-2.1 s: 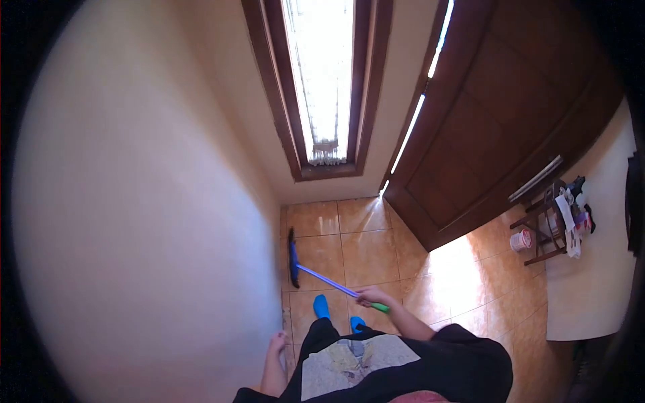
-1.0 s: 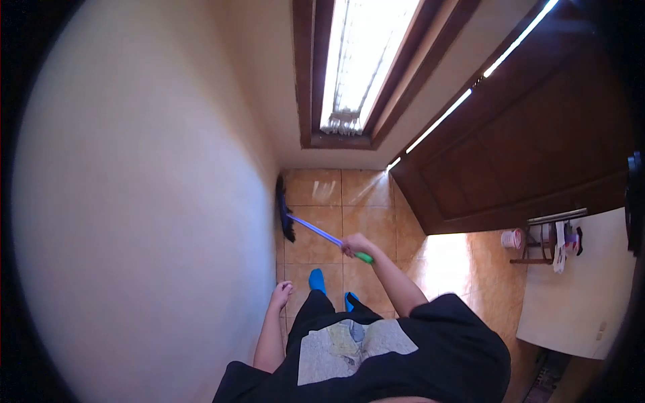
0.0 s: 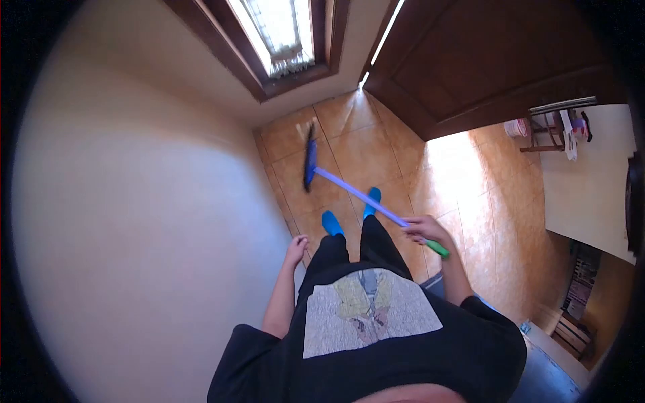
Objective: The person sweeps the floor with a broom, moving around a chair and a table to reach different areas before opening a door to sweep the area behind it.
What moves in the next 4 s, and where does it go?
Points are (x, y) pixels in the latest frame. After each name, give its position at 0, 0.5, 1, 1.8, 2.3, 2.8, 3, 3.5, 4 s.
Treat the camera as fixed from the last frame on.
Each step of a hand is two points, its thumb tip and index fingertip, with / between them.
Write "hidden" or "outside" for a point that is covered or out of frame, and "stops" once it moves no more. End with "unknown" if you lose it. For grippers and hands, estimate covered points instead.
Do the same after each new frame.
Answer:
broom with purple handle: (361, 195) (351, 150) (424, 169) (433, 189) (469, 228) (462, 228) (485, 233) (457, 284) (456, 238)
brown wooden door with metal handle: (479, 60) (479, 60) (479, 60) (479, 60) (520, 56) (518, 82) (522, 90) (553, 91) (567, 109)
left hand: (306, 239)/(307, 237) (310, 269)/(310, 268) (315, 233)/(314, 232) (482, 133)/(482, 127) (586, 132)/(591, 111) (589, 107)/(584, 87) (590, 109)/(585, 90) (596, 119)/(595, 106) (591, 130)/(591, 117)
right hand: (406, 230)/(401, 223) (375, 164)/(372, 163) (439, 201)/(437, 205) (440, 219)/(436, 216) (473, 272)/(469, 262) (458, 252)/(456, 251) (476, 258)/(475, 253) (443, 309)/(438, 307) (448, 236)/(446, 239)

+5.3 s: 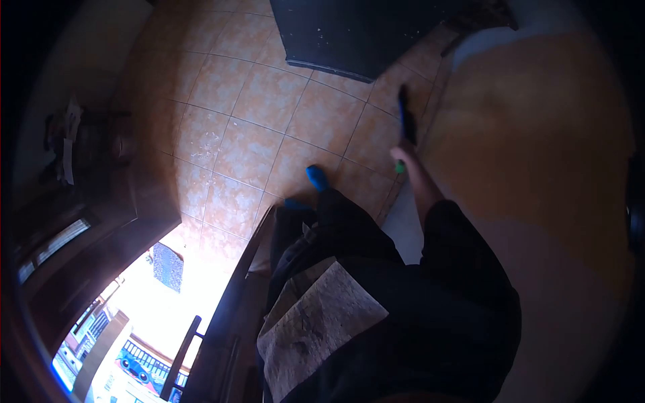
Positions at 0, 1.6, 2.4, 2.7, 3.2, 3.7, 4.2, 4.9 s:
broom with purple handle: (403, 139) (196, 124) (243, 15) (194, 78) (167, 90) (160, 146) (122, 109) (185, 2)
left hand: (231, 270)/(222, 264) (197, 232)/(202, 229) (169, 199)/(174, 201) (159, 161)/(165, 159) (165, 205)/(165, 198) (183, 224)/(186, 222) (169, 202)/(174, 203) (151, 146)/(155, 145)
right hand: (393, 152)/(398, 151) (215, 140)/(217, 139) (242, 34)/(247, 34) (190, 111)/(190, 109) (175, 112)/(182, 108) (167, 158)/(167, 159) (143, 90)/(148, 93) (185, 14)/(188, 14)

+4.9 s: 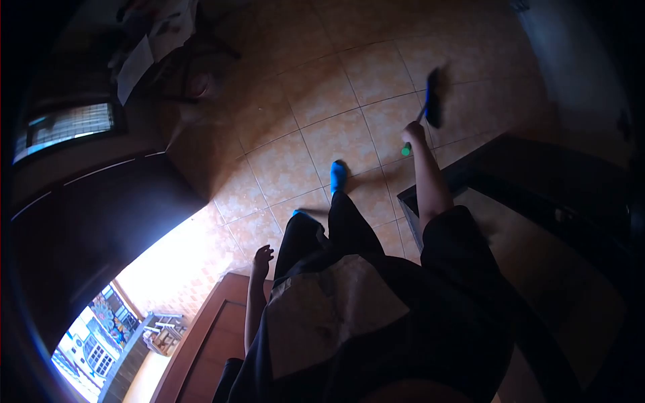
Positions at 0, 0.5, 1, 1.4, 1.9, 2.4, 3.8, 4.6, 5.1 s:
broom with purple handle: (421, 115) (273, 144) (347, 102) (254, 83) (203, 99) (199, 121) (228, 259) (201, 264) (205, 211)
left hand: (267, 250)/(269, 245) (276, 262)/(276, 258) (267, 237)/(268, 233) (244, 236)/(248, 234) (255, 230)/(259, 229) (265, 205)/(270, 203) (381, 208)/(385, 205) (352, 222)/(354, 218) (346, 223)/(348, 219)
right hand: (406, 132)/(408, 133) (304, 169)/(301, 166) (356, 118)/(359, 121) (261, 106)/(263, 106) (230, 100)/(234, 98) (210, 121)/(211, 121) (232, 243)/(232, 243) (204, 254)/(205, 253) (210, 185)/(212, 186)

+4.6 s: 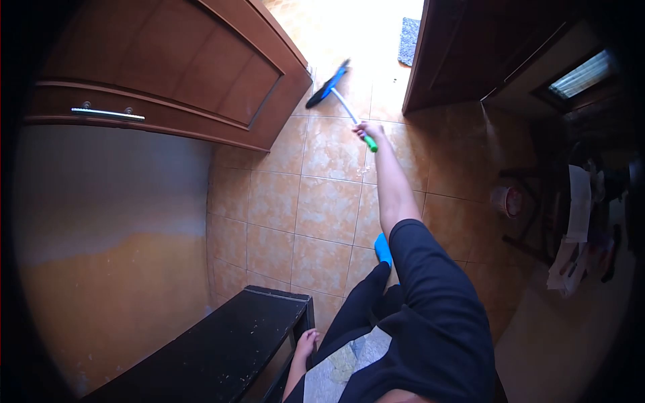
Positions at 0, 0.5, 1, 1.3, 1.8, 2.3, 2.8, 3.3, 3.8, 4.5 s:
broom with purple handle: (346, 108) (410, 190) (333, 237) (408, 224) (509, 224) (425, 226) (527, 190) (437, 299) (511, 217) (512, 339)
left hand: (314, 333)/(316, 330) (314, 316)/(316, 315) (343, 312)/(343, 307) (339, 328)/(339, 325) (378, 311)/(378, 308) (381, 336)/(380, 332) (381, 326)/(380, 323) (400, 325)/(398, 320) (397, 322)/(394, 318) (461, 227)/(459, 215)
right hand: (357, 124)/(357, 123) (432, 234)/(428, 227) (367, 264)/(362, 254) (440, 249)/(437, 244) (538, 272)/(535, 258) (449, 241)/(444, 236) (545, 231)/(541, 223) (461, 307)/(455, 305) (531, 239)/(527, 236) (482, 393)/(492, 382)

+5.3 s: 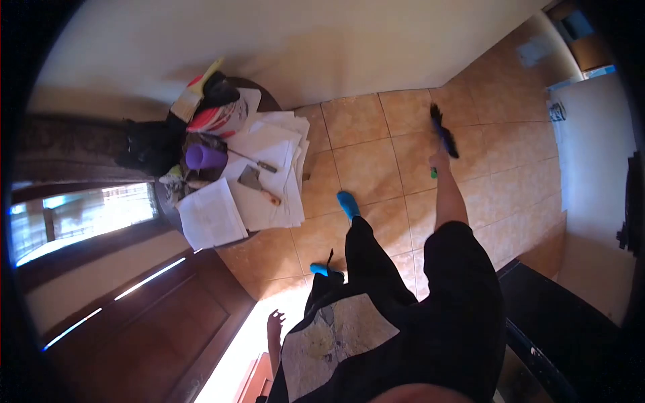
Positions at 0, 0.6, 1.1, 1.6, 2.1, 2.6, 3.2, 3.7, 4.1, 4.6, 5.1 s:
broom with purple handle: (440, 146) (393, 134) (393, 122) (398, 134) (395, 152) (381, 153) (322, 145) (355, 154) (371, 140) (387, 141) (394, 147)
left hand: (278, 314)/(277, 310) (288, 287)/(288, 285) (293, 281)/(294, 278) (305, 280)/(303, 276) (295, 286)/(297, 281) (324, 252)/(319, 247) (332, 237)/(332, 237) (331, 234)/(331, 234) (334, 235)/(334, 235) (311, 248)/(312, 248) (307, 250)/(308, 249)
right hand: (432, 158)/(433, 159) (401, 167)/(399, 162) (417, 158)/(413, 150) (434, 176)/(428, 164) (428, 191)/(424, 180) (425, 180)/(425, 182) (346, 151)/(347, 152) (388, 173)/(387, 172) (416, 165)/(415, 163) (419, 168)/(418, 169) (418, 202)/(418, 202)

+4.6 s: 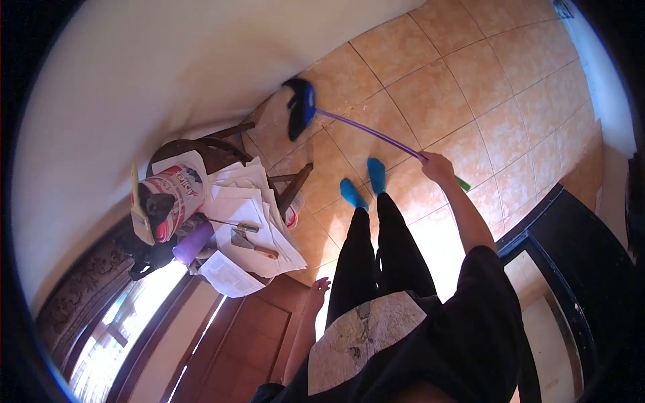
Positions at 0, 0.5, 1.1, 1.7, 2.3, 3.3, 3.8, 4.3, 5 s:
broom with purple handle: (371, 131) (380, 147) (381, 172) (343, 140) (376, 161) (367, 135) (431, 130) (354, 109) (354, 174)
left hand: (324, 282)/(326, 278) (321, 284)/(323, 280) (313, 291)/(315, 286) (312, 293)/(314, 288) (313, 293)/(316, 288) (309, 296)/(311, 291) (319, 297)/(321, 292) (317, 302)/(320, 298) (306, 297)/(309, 292)
right hand: (423, 158)/(422, 155) (427, 216)/(428, 209) (427, 236)/(428, 229) (401, 159)/(398, 153) (431, 224)/(431, 215) (396, 179)/(396, 178) (436, 174)/(431, 178) (345, 148)/(349, 148) (391, 235)/(393, 223)

